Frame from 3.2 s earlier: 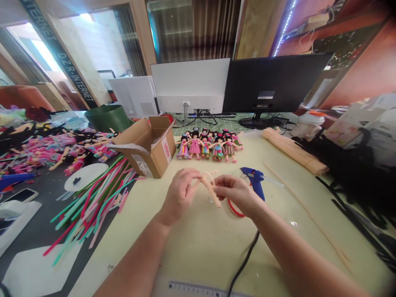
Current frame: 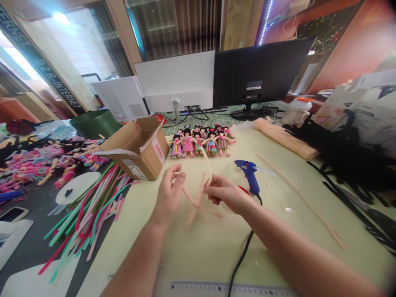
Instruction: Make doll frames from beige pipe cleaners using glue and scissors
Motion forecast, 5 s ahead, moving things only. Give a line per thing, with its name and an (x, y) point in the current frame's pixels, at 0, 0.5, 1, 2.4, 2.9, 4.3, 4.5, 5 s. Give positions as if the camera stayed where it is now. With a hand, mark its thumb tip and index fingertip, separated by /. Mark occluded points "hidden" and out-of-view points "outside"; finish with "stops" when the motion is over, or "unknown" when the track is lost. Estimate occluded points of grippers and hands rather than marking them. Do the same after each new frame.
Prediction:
beige pipe cleaner doll frame: (200, 199) (198, 194) (199, 193) (197, 185) (195, 187) (199, 187) stops
left hand: (183, 173)/(182, 167) (204, 183)/(201, 190) (203, 183)/(200, 187) (197, 179)/(196, 182) (198, 179)/(196, 185) (205, 186)/(207, 185) (204, 187)/(200, 176) (207, 186)/(207, 180)
right hand: (204, 191)/(207, 190) (205, 184)/(207, 184) (207, 185)/(206, 188) (202, 185)/(201, 185) (203, 187)/(199, 187) (208, 183)/(205, 184) stops

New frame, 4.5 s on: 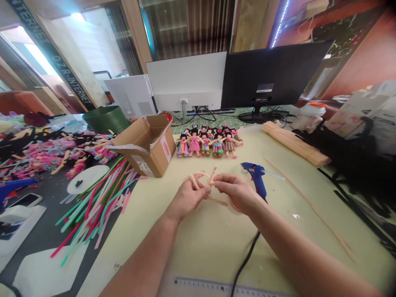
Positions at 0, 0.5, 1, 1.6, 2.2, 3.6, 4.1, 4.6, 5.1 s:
beige pipe cleaner doll frame: (207, 189) (209, 189) (209, 188) (208, 190) (209, 190) (203, 188) (203, 189) (205, 181) (207, 180)
left hand: (211, 187)/(207, 175) (215, 186)/(215, 180) (213, 184)/(213, 185) (213, 184)/(210, 186) (214, 187)/(213, 186) (210, 189)/(210, 191) (209, 189)/(210, 189) (213, 188)/(213, 188) (214, 193)/(212, 194)
right hand: (214, 183)/(212, 184) (215, 183)/(214, 183) (214, 181)/(212, 180) (214, 181)/(215, 180) (216, 177)/(217, 180) (214, 185)/(212, 188) (213, 188)/(210, 193) (211, 184)/(213, 185) (214, 186)/(215, 191)

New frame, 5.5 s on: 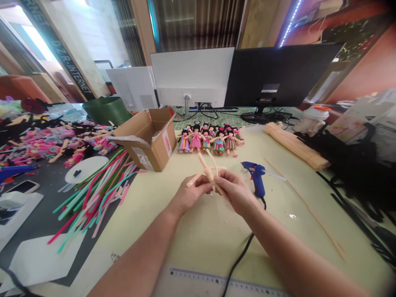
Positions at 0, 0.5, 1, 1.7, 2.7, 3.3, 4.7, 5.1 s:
left hand: (216, 185)/(216, 184) (216, 183)/(213, 184) (217, 181)/(216, 186) (218, 185)/(217, 184) (211, 178)/(210, 176) (211, 179)/(207, 185) (208, 185)/(207, 190) (189, 167)/(191, 169)
right hand: (214, 178)/(217, 182) (212, 179)/(216, 182) (219, 174)/(224, 178) (215, 178)/(218, 183) (210, 180)/(208, 184) (209, 181)/(214, 191) (210, 182)/(211, 192) (214, 180)/(216, 188)

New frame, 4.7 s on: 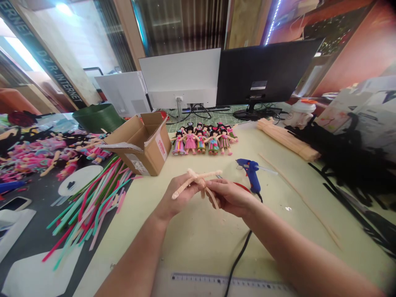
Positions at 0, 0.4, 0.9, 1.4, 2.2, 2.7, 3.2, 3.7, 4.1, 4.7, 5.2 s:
beige pipe cleaner doll frame: (200, 181) (201, 182) (199, 195) (204, 195) (203, 188) (204, 184) (206, 184) (206, 173) (196, 178) (196, 178) (199, 180)
left hand: (203, 185)/(202, 191) (184, 168)/(186, 171) (202, 188)/(203, 192) (208, 195)/(208, 198) (207, 186)/(204, 186) (206, 182)/(204, 185) (201, 181)/(205, 180) (190, 170)/(190, 173) (200, 178)/(200, 179) (202, 181)/(200, 184) (191, 172)/(194, 179)
right hand: (204, 182)/(206, 192) (208, 180)/(211, 188) (209, 194)/(208, 195) (210, 184)/(213, 187) (208, 185)/(207, 190) (207, 185)/(206, 188) (206, 179)/(210, 188) (215, 175)/(213, 179) (206, 182)/(205, 187) (204, 181)/(209, 189) (209, 177)/(212, 182)

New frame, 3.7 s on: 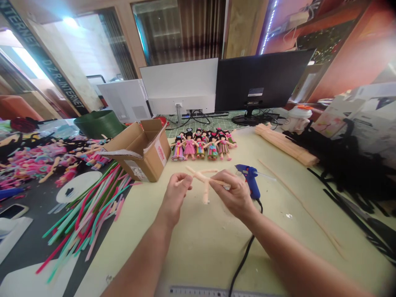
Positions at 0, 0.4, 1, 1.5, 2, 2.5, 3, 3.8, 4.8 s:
beige pipe cleaner doll frame: (204, 180) (194, 185) (194, 185) (198, 187) (198, 197) (201, 191) (202, 191) (206, 181) (197, 186)
left hand: (189, 176)/(188, 180) (198, 185)/(198, 186) (200, 188)/(199, 191) (190, 179)/(193, 186) (204, 201)/(205, 201) (205, 194)/(202, 199) (202, 188)/(197, 195) (200, 184)/(204, 194) (204, 187)/(203, 186)
right hand: (213, 182)/(212, 186) (204, 189)/(204, 194) (202, 188)/(208, 196) (208, 184)/(210, 188) (204, 192)/(205, 195) (205, 189)/(209, 192) (203, 186)/(206, 192) (213, 179)/(213, 182) (206, 185)/(205, 187)

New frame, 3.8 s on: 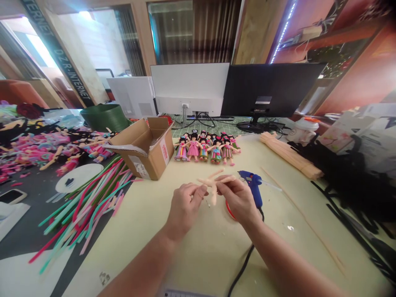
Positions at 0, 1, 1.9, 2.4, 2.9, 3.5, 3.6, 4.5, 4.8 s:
beige pipe cleaner doll frame: (210, 185) (201, 189) (204, 192) (209, 190) (205, 195) (207, 192) (206, 192) (201, 184) (198, 186)
left hand: (204, 187)/(207, 198) (209, 190)/(207, 189) (203, 192)/(206, 192) (189, 180)/(186, 171) (208, 196)/(208, 195) (205, 191)/(207, 191) (204, 191)/(207, 190) unknown
right hand: (218, 183)/(217, 186) (211, 189)/(209, 190) (209, 189)/(212, 195) (221, 181)/(219, 184) (211, 190)/(210, 194) (209, 189)/(211, 196) (209, 189)/(211, 197) (213, 187)/(212, 191) (210, 188)/(209, 193)

